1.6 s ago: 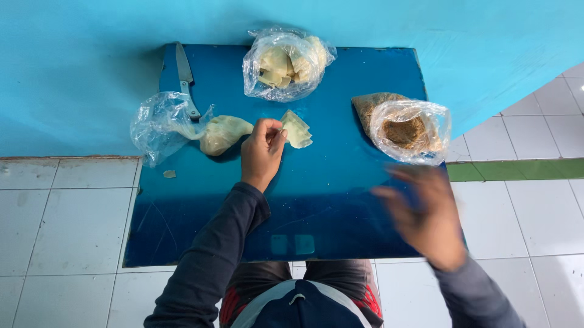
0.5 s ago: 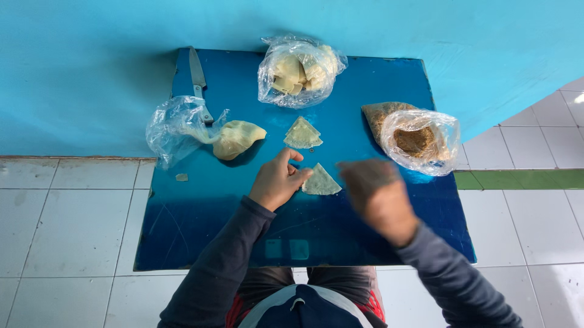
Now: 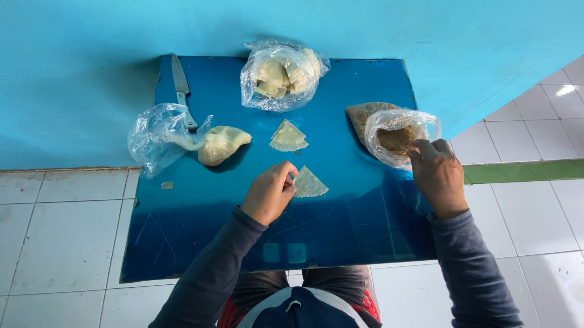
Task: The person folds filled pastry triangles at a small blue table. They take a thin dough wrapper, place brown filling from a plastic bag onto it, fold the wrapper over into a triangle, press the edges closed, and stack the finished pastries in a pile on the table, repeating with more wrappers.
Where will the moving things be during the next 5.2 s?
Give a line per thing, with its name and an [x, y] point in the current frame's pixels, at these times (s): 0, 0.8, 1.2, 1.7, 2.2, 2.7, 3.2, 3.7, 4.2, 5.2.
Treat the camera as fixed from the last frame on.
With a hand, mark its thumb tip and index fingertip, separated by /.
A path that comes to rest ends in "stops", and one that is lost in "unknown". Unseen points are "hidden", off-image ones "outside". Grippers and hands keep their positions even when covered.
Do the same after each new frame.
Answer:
small clear plastic spoon: [410, 148] [416, 144] [350, 171] [315, 182] [316, 184] [320, 178] [407, 146] hidden hidden hidden
left hand: [296, 188]/[293, 173] [293, 185]/[288, 176] [291, 186]/[284, 177] [290, 185]/[284, 177] [290, 186]/[284, 177] [289, 185]/[284, 177] [296, 184]/[289, 178] [299, 185]/[293, 178] [302, 189]/[294, 183] [302, 195]/[298, 188]
right hand: [410, 152]/[416, 144] [428, 146]/[429, 142] [371, 178]/[369, 172] [330, 185]/[327, 179] [330, 186]/[327, 181] [339, 180]/[337, 175] [420, 141]/[420, 143] [324, 194]/[324, 187] [320, 188]/[315, 182] [310, 192]/[309, 183]

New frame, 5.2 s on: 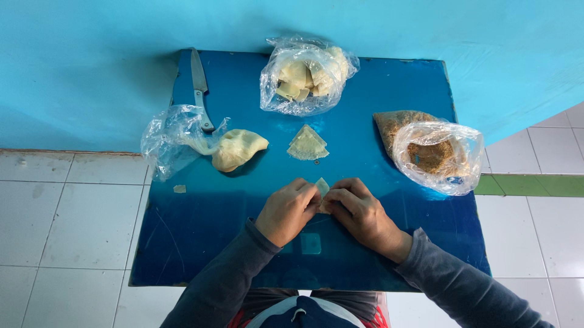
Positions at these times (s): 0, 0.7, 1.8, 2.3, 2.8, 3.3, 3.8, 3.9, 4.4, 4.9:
triangular dough wrapper: [322, 194] [321, 192] [322, 191] [320, 189] [320, 187] [316, 184] [317, 177] [318, 175] [324, 177] [555, 262]
left hand: [318, 207]/[315, 200] [319, 217]/[315, 202] [320, 193]/[313, 187] [318, 201]/[314, 194] [318, 192]/[310, 188] [316, 182]/[309, 181] [312, 178]/[310, 172] [315, 179]/[309, 175] [322, 181]/[318, 172] [299, 159]/[288, 147]
right hand: [328, 206]/[327, 197] [332, 216]/[322, 201] [328, 196]/[327, 189] [322, 200]/[323, 195] [322, 196]/[326, 189] [322, 190]/[323, 183] [335, 189]/[322, 170] [335, 185]/[320, 166] [329, 181]/[328, 172] [551, 262]/[549, 257]

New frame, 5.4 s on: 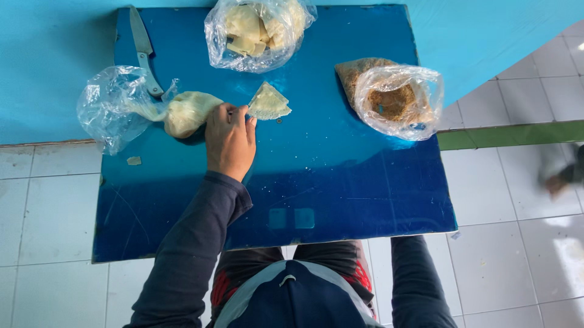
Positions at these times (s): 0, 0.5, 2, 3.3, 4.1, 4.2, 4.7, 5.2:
triangular dough wrapper: [268, 103] [268, 103] [283, 147] [290, 153] [288, 154] stops
small clear plastic spoon: hidden hidden hidden [395, 110] [413, 115] [407, 121] [298, 149] [296, 152]
left hand: [255, 119]/[244, 109] [257, 114]/[251, 116] [275, 137]/[270, 132] [278, 154]/[270, 149] [275, 157]/[267, 150] stops
right hand: [386, 157]/[385, 151] [511, 180]/[520, 175] [291, 169]/[282, 151] [409, 111]/[407, 109] [440, 119]/[429, 117] [432, 127]/[420, 126] [318, 149]/[315, 146] [317, 153]/[312, 147]

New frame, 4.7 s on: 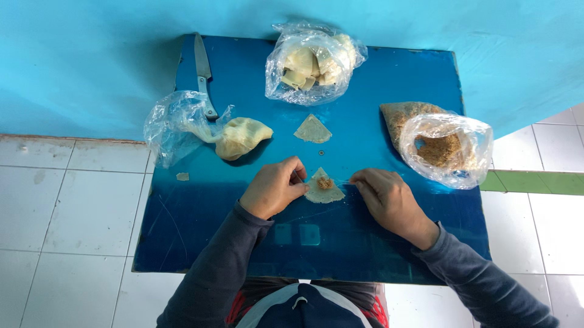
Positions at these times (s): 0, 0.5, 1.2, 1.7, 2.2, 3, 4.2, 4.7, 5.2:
small clear plastic spoon: [338, 183] [335, 185] [371, 179] [445, 153] hidden hidden hidden hidden hidden
left hand: [309, 187]/[301, 179] [308, 188]/[302, 180] [307, 188]/[302, 180] [311, 184]/[304, 178] [316, 184]/[309, 178] [319, 192]/[315, 178] [320, 202]/[314, 190] [319, 183]/[310, 175] [317, 190]/[311, 182]
right hand: [358, 185]/[354, 182] [356, 188]/[352, 183] [405, 185]/[396, 182] [461, 155]/[462, 153] [339, 199]/[340, 191] [325, 196]/[321, 185] [325, 196]/[323, 187] [324, 183]/[324, 174] [320, 188]/[321, 182]

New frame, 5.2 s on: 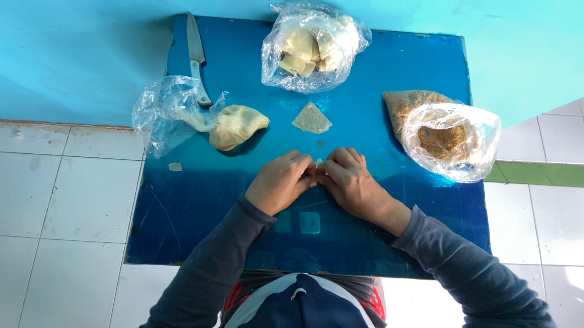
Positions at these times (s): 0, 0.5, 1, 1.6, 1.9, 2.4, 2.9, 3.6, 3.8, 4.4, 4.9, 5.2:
triangular dough wrapper: [318, 170] [318, 168] [313, 165] [315, 154] [320, 155] [494, 185] hidden hidden hidden hidden hidden hidden
triangular dough wrapper: [311, 119] [311, 119] [311, 119] [311, 119] [311, 119] [311, 119] [311, 119] [311, 119] [311, 119] [306, 111] [351, 131] [333, 178]
left hand: [315, 182]/[309, 174] [314, 172]/[307, 167] [315, 163]/[307, 160] [313, 159]/[309, 153] [314, 159]/[311, 151] [302, 138]/[299, 129] [301, 138]/[294, 126] [297, 136]/[288, 120] [297, 139]/[291, 123] [299, 139]/[296, 119] [314, 150]/[317, 139] [323, 167]/[319, 153]
right hand: [319, 180]/[319, 173] [319, 178]/[320, 172] [319, 169]/[320, 162] [326, 166]/[316, 144] [323, 164]/[320, 143] [498, 199]/[498, 185] [443, 216]/[437, 212] unknown

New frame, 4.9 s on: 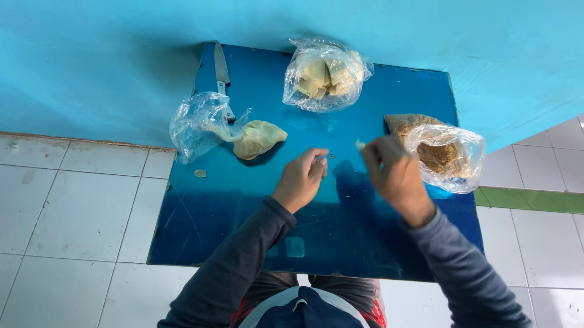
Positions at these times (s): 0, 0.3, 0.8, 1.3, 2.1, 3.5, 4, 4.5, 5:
triangular dough wrapper: [360, 145] [342, 189] [337, 190] stops
small clear plastic spoon: hidden hidden [445, 166] [445, 164] [447, 162] [350, 193] [358, 188] [455, 170] hidden
left hand: [325, 162]/[327, 153] [333, 178]/[328, 166] [325, 186]/[321, 182] [324, 188]/[320, 180] [324, 188]/[318, 183] [318, 189]/[314, 184] [320, 191]/[314, 185] [325, 190]/[319, 184] [327, 191]/[324, 182]
right hand: [361, 153]/[368, 156] [367, 182]/[370, 178] [446, 173]/[455, 165] [455, 173]/[455, 166] [461, 171]/[459, 166] [371, 196]/[369, 192] [385, 196]/[380, 191] [476, 174]/[473, 171] [355, 206]/[353, 194]

